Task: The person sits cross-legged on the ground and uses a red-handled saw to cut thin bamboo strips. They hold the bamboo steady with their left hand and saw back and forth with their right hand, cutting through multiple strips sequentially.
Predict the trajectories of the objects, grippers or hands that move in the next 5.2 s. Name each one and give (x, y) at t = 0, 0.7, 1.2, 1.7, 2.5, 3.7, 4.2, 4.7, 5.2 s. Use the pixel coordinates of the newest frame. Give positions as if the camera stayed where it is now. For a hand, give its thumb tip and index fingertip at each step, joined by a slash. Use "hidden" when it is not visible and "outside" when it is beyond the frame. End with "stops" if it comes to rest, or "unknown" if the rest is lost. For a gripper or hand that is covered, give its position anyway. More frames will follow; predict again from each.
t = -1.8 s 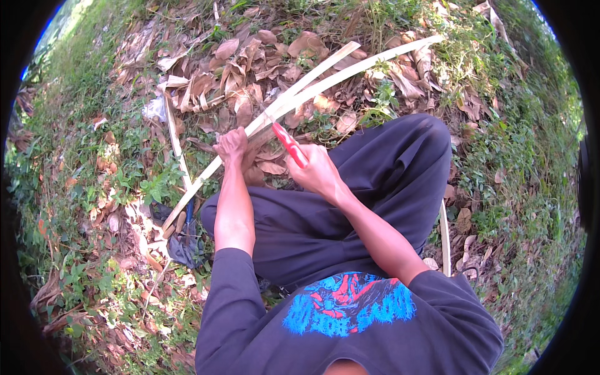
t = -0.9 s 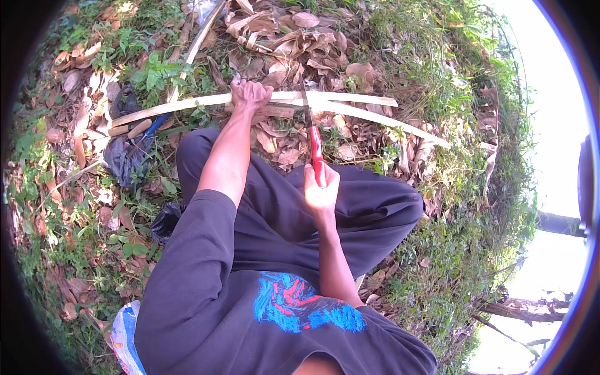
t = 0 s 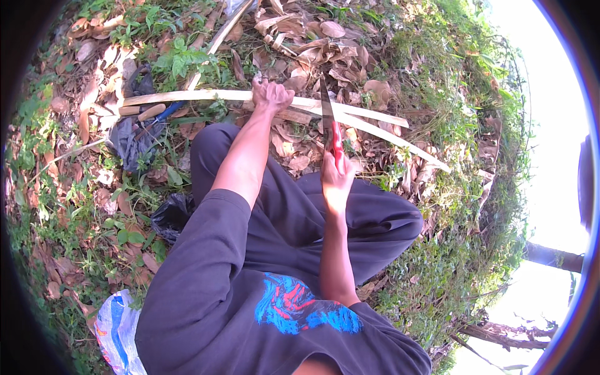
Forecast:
red-handled hand saw: (334, 126) (344, 145) (337, 144) (332, 137) (335, 134) (337, 131) (332, 120) (334, 121) (331, 130)
right hand: (327, 155)/(326, 167) (341, 181)/(339, 193) (333, 178)/(332, 188) (329, 170)/(328, 184) (330, 171)/(336, 174) (331, 167)/(332, 183) (328, 156)/(327, 171) (327, 154)/(328, 171) (320, 160)/(320, 171)

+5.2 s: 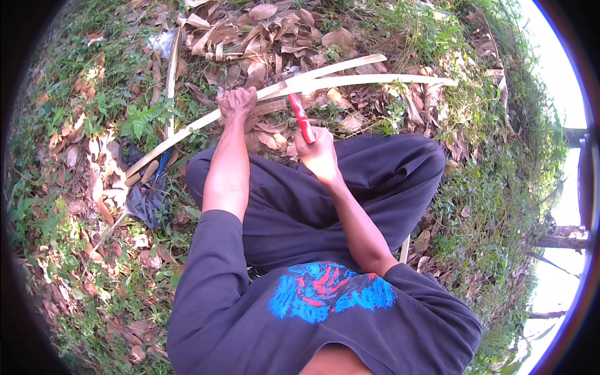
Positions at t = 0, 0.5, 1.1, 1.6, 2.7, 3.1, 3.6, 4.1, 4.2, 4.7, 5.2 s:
red-handled hand saw: (297, 106) (296, 102) (305, 118) (300, 128) (326, 125) (306, 119) (308, 125) (311, 131) (308, 116) (308, 113) (305, 112)
right hand: (302, 138)/(308, 149) (300, 137)/(304, 145) (309, 154)/(312, 161) (306, 167)/(309, 172) (338, 158)/(343, 172) (317, 151)/(324, 165) (321, 154)/(325, 168) (324, 161)/(328, 175) (322, 146)/(326, 160) (323, 145)/(325, 158) (318, 144)/(324, 159)

